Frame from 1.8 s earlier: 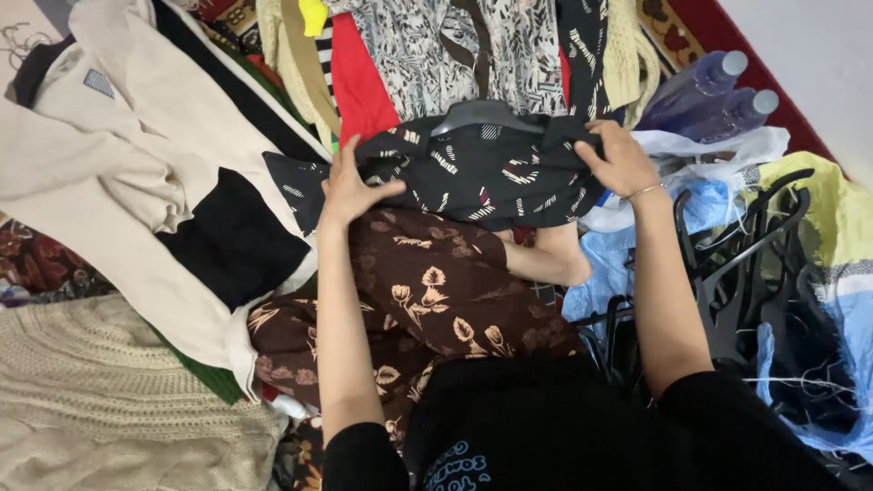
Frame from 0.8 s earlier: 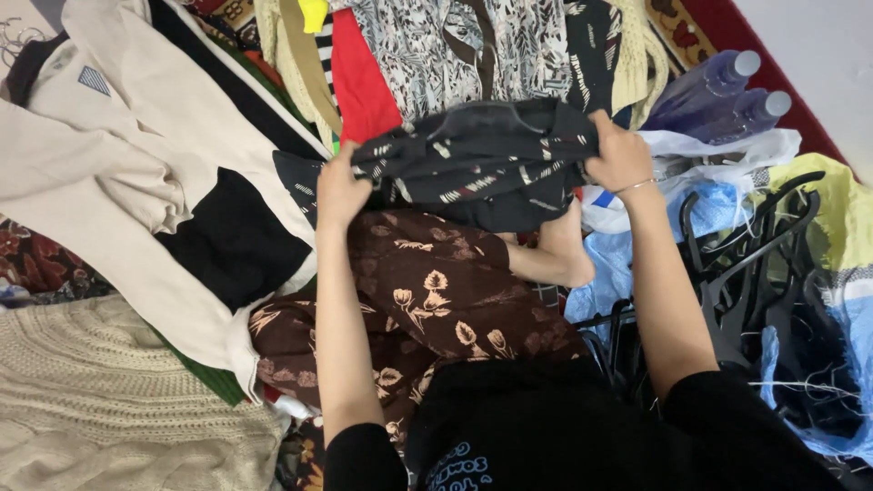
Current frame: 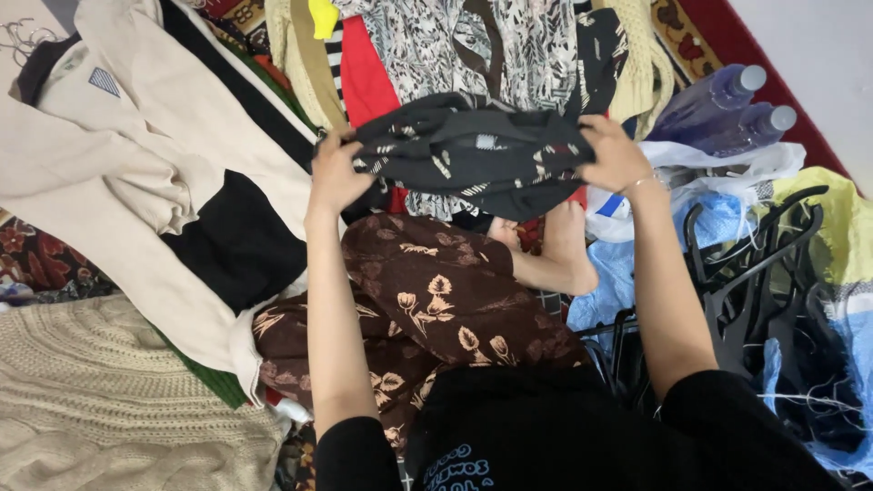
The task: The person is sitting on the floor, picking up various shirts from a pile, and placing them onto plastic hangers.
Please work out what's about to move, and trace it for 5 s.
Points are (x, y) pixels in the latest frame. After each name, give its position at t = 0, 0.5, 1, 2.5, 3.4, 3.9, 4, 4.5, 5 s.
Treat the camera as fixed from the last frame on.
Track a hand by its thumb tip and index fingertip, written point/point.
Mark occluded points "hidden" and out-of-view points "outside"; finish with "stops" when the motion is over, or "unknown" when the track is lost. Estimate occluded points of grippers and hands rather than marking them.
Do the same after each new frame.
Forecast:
black patterned shirt on hanger: (471, 161) (471, 166) (400, 191) (251, 284) (247, 274) (211, 255) (192, 242) (202, 207) (191, 211)
left hand: (373, 174)/(367, 152) (370, 183)/(366, 162) (285, 220)/(279, 211) (180, 345)/(171, 347) (170, 337)/(153, 343) (71, 304)/(59, 302) (35, 283)/(25, 282) (3, 200)/outside (23, 194)/outside
right hand: (581, 175)/(578, 135) (576, 181)/(575, 143) (512, 176)/(509, 154) (324, 190)/(292, 170) (300, 184)/(300, 172) (201, 126)/(195, 114) (165, 102)/(159, 93) (104, 43)/(107, 34) (96, 57)/(64, 28)

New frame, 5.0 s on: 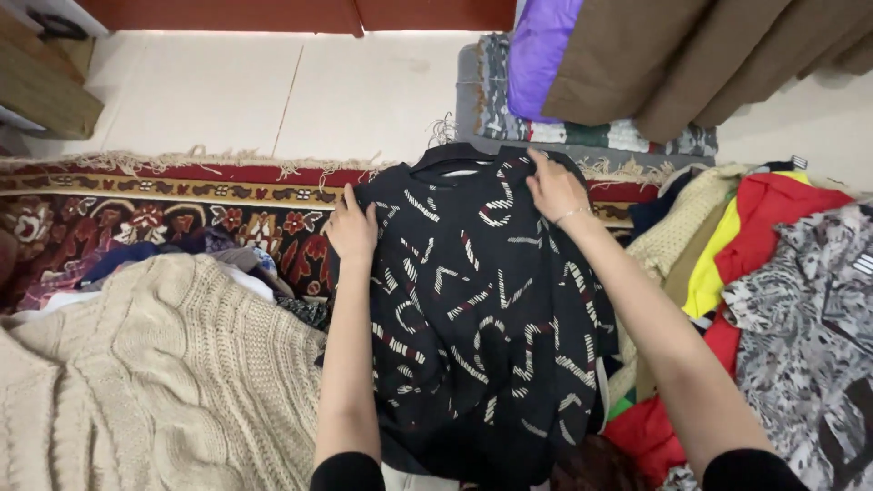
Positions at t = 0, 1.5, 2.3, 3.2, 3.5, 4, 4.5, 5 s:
black patterned shirt on hanger: (471, 314) (475, 336) (480, 357) (489, 354) (492, 357) (495, 377) (488, 375) (500, 353)
left hand: (373, 206)/(346, 185) (398, 447)/(378, 436) (410, 463)/(363, 454) (393, 468)/(366, 461) (376, 476)/(363, 454) outside/(385, 485) (376, 441)/(358, 424) (373, 396)/(345, 381)
right hand: (530, 180)/(530, 152) (543, 417)/(557, 410) (601, 423)/(602, 410) (613, 421)/(623, 411) (635, 416)/(636, 396) (598, 459)/(609, 425) outside outside

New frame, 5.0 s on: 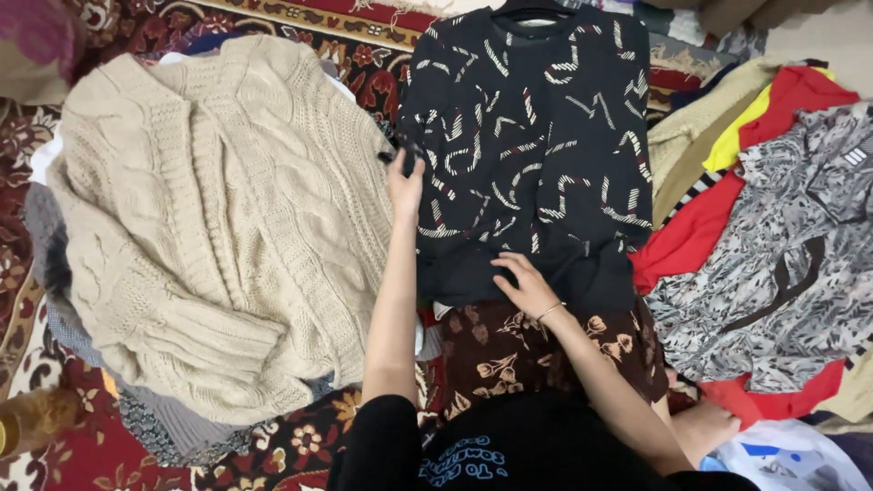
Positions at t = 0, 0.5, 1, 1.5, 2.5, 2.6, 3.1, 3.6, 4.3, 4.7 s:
left hand: (422, 162)/(402, 150) (420, 169)/(393, 156) (429, 189)/(408, 169) (458, 216)/(438, 197) (614, 287)/(600, 259) (604, 289)/(597, 281) (571, 252)/(564, 228) (568, 258)/(580, 232) (629, 217)/(634, 208) (564, 187)/(568, 190)
right hand: (496, 280)/(491, 263) (501, 276)/(497, 261) (503, 273)/(499, 259) (500, 268)/(497, 255) (606, 252)/(635, 238) (594, 253)/(598, 245) (592, 236)/(596, 220) (625, 195)/(632, 191) (694, 163)/(714, 130) (575, 216)/(569, 201)

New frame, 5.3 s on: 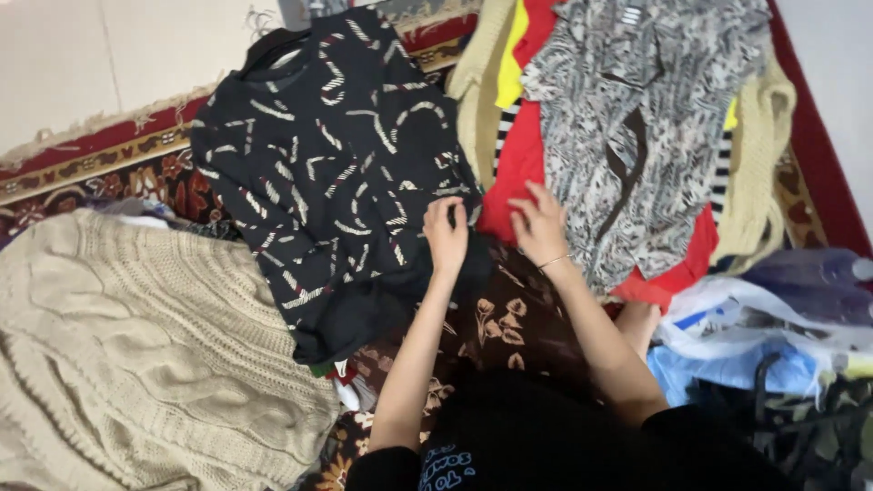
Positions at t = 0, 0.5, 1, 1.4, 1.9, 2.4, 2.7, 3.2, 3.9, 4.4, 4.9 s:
black patterned shirt on hanger: (341, 184) (372, 198) stops
grey and white printed blouse: (634, 130) (634, 130) (621, 147) (621, 151) (632, 164) (625, 170) (618, 166) (623, 166) (639, 180) (642, 179) (650, 181)
left hand: (462, 206)/(462, 202) (550, 225)/(542, 204) (566, 225)/(547, 217) (544, 216)/(526, 205) (530, 219)/(526, 208) (552, 222)/(519, 208) (567, 231)/(552, 222) (565, 217)/(532, 199) (570, 221)/(509, 193) (574, 230)/(556, 216) (577, 232)/(568, 224)
right hand: (515, 215)/(511, 204) (638, 228)/(645, 213) (651, 245)/(666, 224) (657, 251)/(671, 233) (705, 259)/(701, 253) (682, 240)/(724, 235) (660, 243)/(672, 236) (700, 239)/(691, 233) (733, 253)/(736, 247) (712, 253)/(740, 237) (704, 249)/(758, 238)

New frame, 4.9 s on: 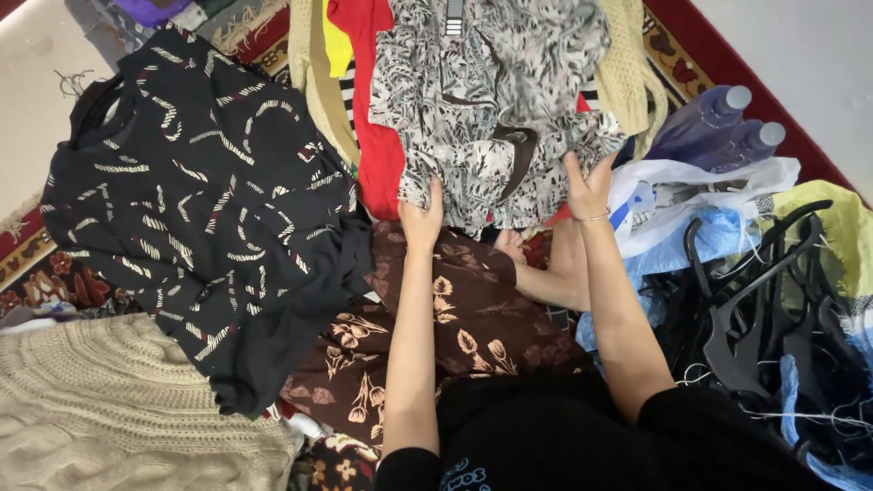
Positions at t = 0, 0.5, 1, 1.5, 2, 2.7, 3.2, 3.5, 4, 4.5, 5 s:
grey and white printed blouse: (491, 109) (489, 115) (489, 123) (487, 122) (489, 119) (490, 121) (493, 120) (493, 122) (491, 123) (488, 130) (482, 133)
left hand: (439, 182)/(430, 177) (449, 196)/(442, 190) (388, 183)/(373, 183) (434, 151)/(428, 154) (474, 136)/(463, 137) (470, 144)/(474, 123) (483, 135)/(476, 132) (477, 139)/(476, 137) (458, 147)/(455, 140) (466, 157)/(465, 141) (461, 169)/(468, 148)
right hand: (565, 156)/(604, 128) (550, 169)/(567, 145) (562, 157)/(573, 159) (538, 128)/(535, 110) (505, 134)/(514, 131) (489, 133)/(485, 109) (488, 129)/(487, 124) (487, 130)/(485, 129) (501, 124)/(497, 120) (478, 155)/(482, 142) (483, 154)/(483, 150)

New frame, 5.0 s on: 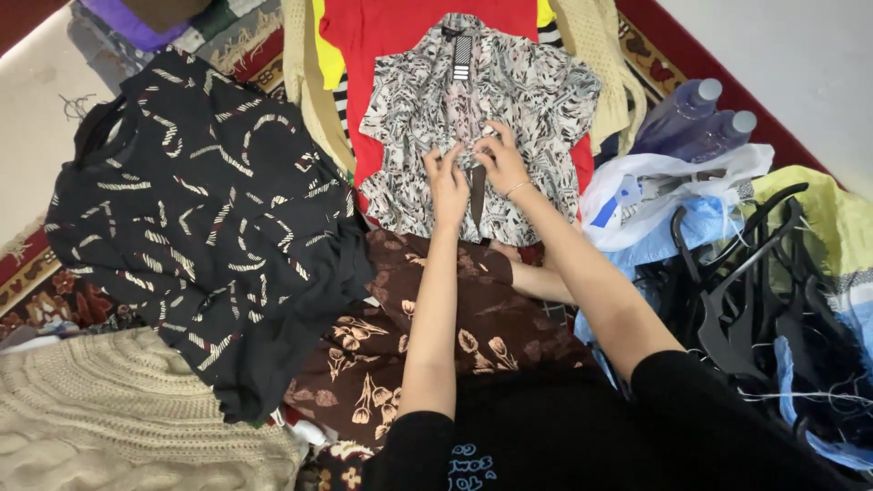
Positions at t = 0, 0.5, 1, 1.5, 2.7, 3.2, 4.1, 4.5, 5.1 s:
left hand: (456, 167)/(461, 146) (464, 161)/(468, 157) (458, 168)/(468, 149) (446, 169)/(461, 139) (466, 163)/(464, 164) stops
right hand: (476, 152)/(476, 148) (477, 154)/(477, 148) (491, 148)/(474, 142) (474, 165)/(463, 159) (471, 166)/(470, 158) stops

